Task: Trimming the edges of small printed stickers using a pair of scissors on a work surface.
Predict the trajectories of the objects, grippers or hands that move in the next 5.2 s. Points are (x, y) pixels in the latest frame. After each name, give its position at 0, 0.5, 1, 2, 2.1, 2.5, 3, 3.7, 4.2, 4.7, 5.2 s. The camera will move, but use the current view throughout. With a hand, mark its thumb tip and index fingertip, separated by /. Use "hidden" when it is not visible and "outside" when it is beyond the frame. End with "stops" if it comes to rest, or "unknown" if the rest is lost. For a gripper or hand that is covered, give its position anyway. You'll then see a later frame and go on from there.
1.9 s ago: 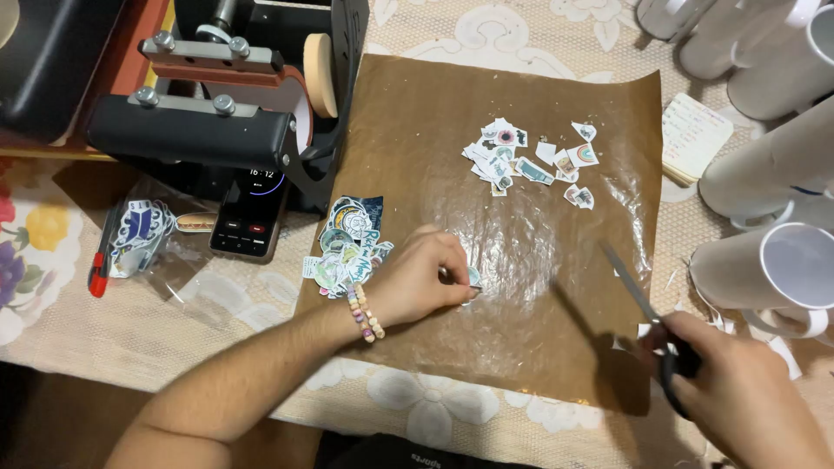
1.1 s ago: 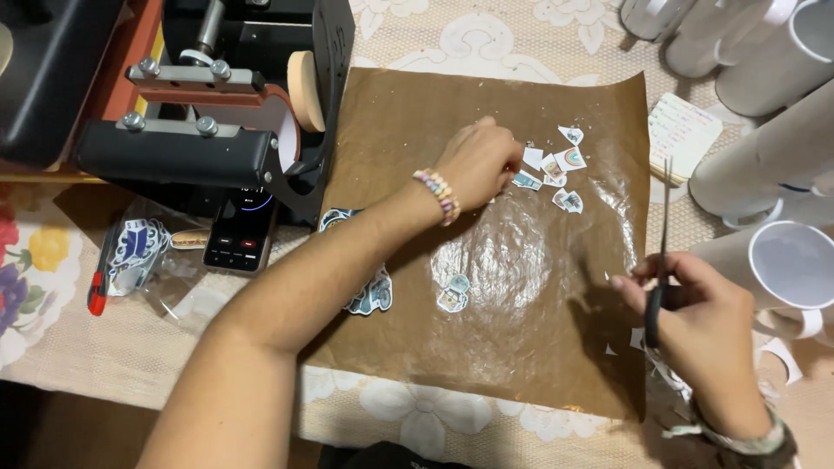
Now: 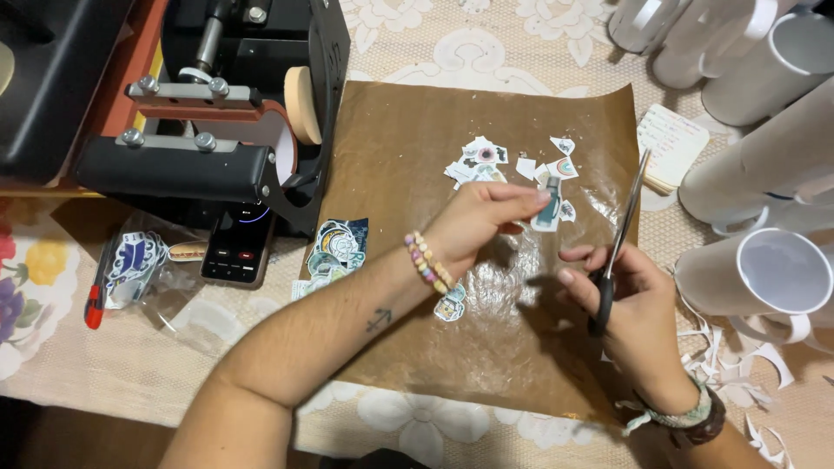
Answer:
black-handled scissors: (611, 261) (581, 259) (612, 265) (578, 312) (578, 312) (649, 344) (653, 305) (563, 308) stops
teal thermos sticker: (549, 206) (534, 250) (555, 244) (568, 278) (567, 278) (570, 275) (574, 269) (559, 251) stops
left hand: (546, 200)/(550, 198) (537, 195)/(545, 218) (555, 240)/(552, 239) (567, 273)/(570, 271) (567, 272)/(572, 272) (565, 271)/(566, 262) (569, 267)/(568, 261) (561, 260)/(554, 280) (562, 261)/(549, 282) (561, 263)/(548, 285) (563, 266)/(541, 298)
right hand: (562, 275)/(587, 274) (526, 265)/(559, 265) (555, 280)/(577, 276) (531, 334)/(546, 338) (532, 334)/(545, 338) (587, 340)/(606, 352) (579, 306)/(614, 315) (517, 335)/(537, 335) (518, 333)/(539, 337) (522, 332)/(542, 341) (526, 329)/(544, 336)

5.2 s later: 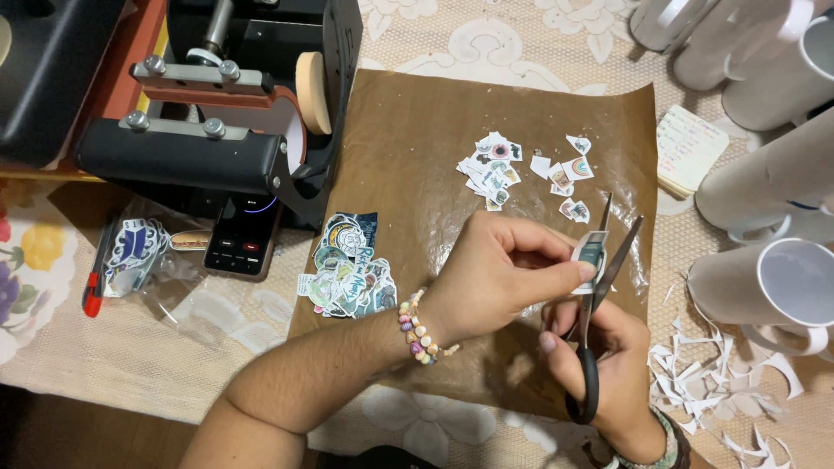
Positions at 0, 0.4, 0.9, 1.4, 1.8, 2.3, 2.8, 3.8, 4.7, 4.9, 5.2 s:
black-handled scissors: (588, 309) (592, 303) (590, 303) (590, 303) (589, 306) (590, 310) (590, 310) (604, 322) stops
teal thermos sticker: (589, 262) (589, 260) (585, 258) (585, 257) (581, 265) (580, 274) (578, 275) (580, 301) (578, 307) stops
left hand: (596, 272)/(571, 304) (596, 270)/(575, 299) (584, 269)/(576, 271) (584, 270)/(577, 270) (583, 258)/(582, 257) (585, 267)/(583, 267) (583, 267)/(581, 265) (588, 291)/(588, 288) (585, 301)/(587, 292) stops
right hand: (545, 333)/(563, 340) (546, 327)/(562, 339) (548, 332)/(567, 346) (546, 333)/(567, 345) (547, 333)/(565, 347) (550, 330)/(565, 341) (548, 332)/(566, 345) (561, 345)/(579, 352) (562, 337)/(562, 310) stops

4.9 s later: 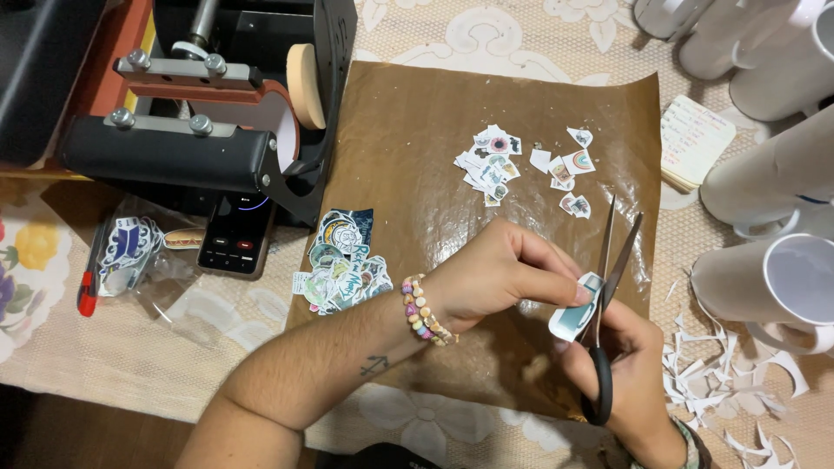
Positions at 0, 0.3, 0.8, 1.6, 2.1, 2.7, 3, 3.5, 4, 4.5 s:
black-handled scissors: (598, 318) (598, 318) (600, 322) (604, 360) (630, 352) (589, 289) (587, 284) (589, 286) (589, 289) (597, 305)
teal thermos sticker: (577, 307) (573, 310) (572, 313) (557, 340) (569, 297) (559, 254) stops
left hand: (584, 301)/(584, 292) (581, 302)/(584, 295) (581, 306)/(582, 299) (571, 334)/(580, 326) (588, 308)/(589, 299) (577, 265)/(564, 277) (577, 263)/(575, 267) (577, 268)/(577, 268) stops
right hand: (562, 338)/(561, 314) (564, 341)/(560, 313) (556, 342)/(559, 329) (577, 392)/(600, 404) (585, 372)/(609, 384) (541, 313)/(566, 330) (541, 311)/(565, 327) (545, 315)/(569, 330) (546, 320)/(570, 332) (558, 337)/(582, 347)

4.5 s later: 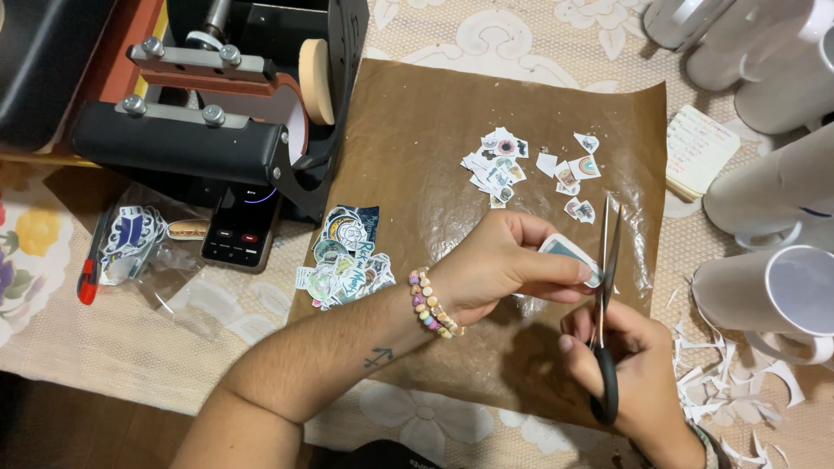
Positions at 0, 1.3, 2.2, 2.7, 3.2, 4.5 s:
black-handled scissors: (602, 307) (602, 309) (600, 330) (594, 326) (595, 324) (592, 295)
teal thermos sticker: (569, 259) (584, 253) (583, 268) (579, 271) (579, 274) (583, 253)
left hand: (588, 275)/(586, 269) (588, 259)/(574, 268) (588, 276)/(575, 276) (584, 279)/(569, 279) (583, 281)/(573, 282) (579, 242)/(579, 243)
right hand: (562, 338)/(586, 349) (555, 334)/(578, 344) (564, 362)/(586, 370) (560, 357)/(584, 365) (557, 351)/(586, 355) (552, 326)/(576, 340)

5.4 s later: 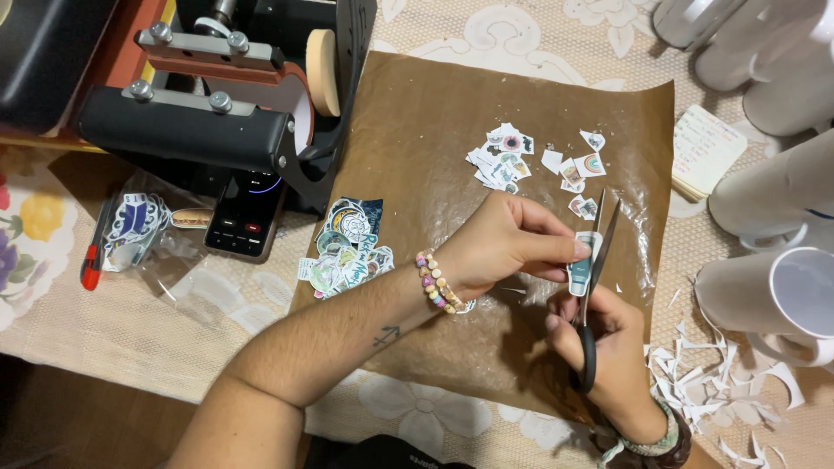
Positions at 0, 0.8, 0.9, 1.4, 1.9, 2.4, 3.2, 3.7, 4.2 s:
black-handled scissors: (588, 292) (590, 292) (591, 292) (593, 288) (595, 288) (594, 294) (606, 298) (602, 288) (603, 286)
teal thermos sticker: (582, 263) (584, 272) (585, 272) (587, 278) (588, 283) (576, 288) (575, 271) (580, 250) (581, 255)
left hand: (584, 252)/(581, 251) (584, 262)/(581, 260) (584, 261)/(581, 259) (588, 269)/(587, 263) (589, 274)/(589, 266) (583, 276)/(581, 273) (592, 268)/(589, 271) (594, 260)/(600, 244) (595, 264)/(590, 272)
right hand: (549, 316)/(568, 327) (554, 315)/(568, 322) (549, 315)/(566, 320) (556, 311)/(558, 308) (559, 313)/(561, 300) (559, 322)/(573, 333) (572, 326)/(591, 336) (561, 314)/(579, 328) (563, 307)/(582, 322)

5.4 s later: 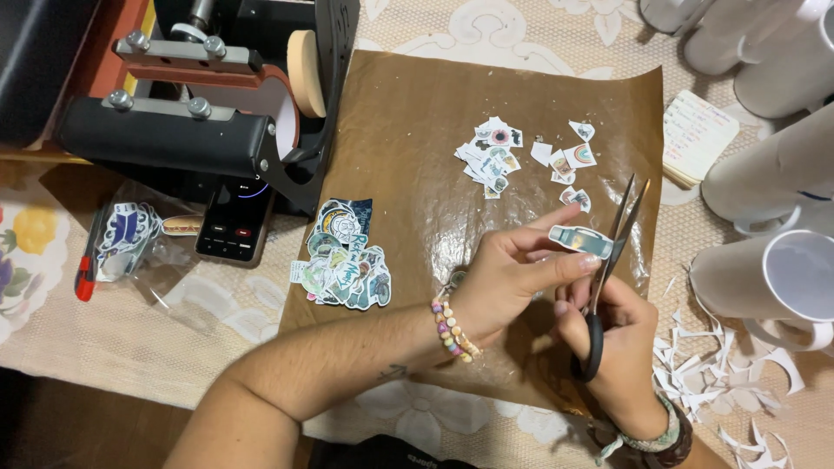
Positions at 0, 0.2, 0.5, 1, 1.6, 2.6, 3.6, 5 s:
black-handled scissors: (601, 278) (595, 278) (595, 280) (597, 282) (596, 285) (583, 293) (680, 318) (773, 285)
teal thermos sticker: (581, 241) (577, 240) (573, 246) (574, 251) (572, 247) (565, 242) (462, 295) (454, 293)
left hand: (587, 266)/(585, 263) (584, 257)/(575, 275) (589, 260)/(567, 289) (589, 268)/(573, 280) (581, 263)/(569, 267) (566, 261)/(545, 265) (449, 310)/(444, 293) (584, 204)/(587, 219)
right hand: (556, 301)/(576, 319) (551, 303)/(571, 316) (551, 304)/(571, 319) (554, 305)/(574, 319) (555, 312)/(573, 321) (547, 324)/(566, 335) (678, 359)/(688, 368) (699, 288)/(737, 273)

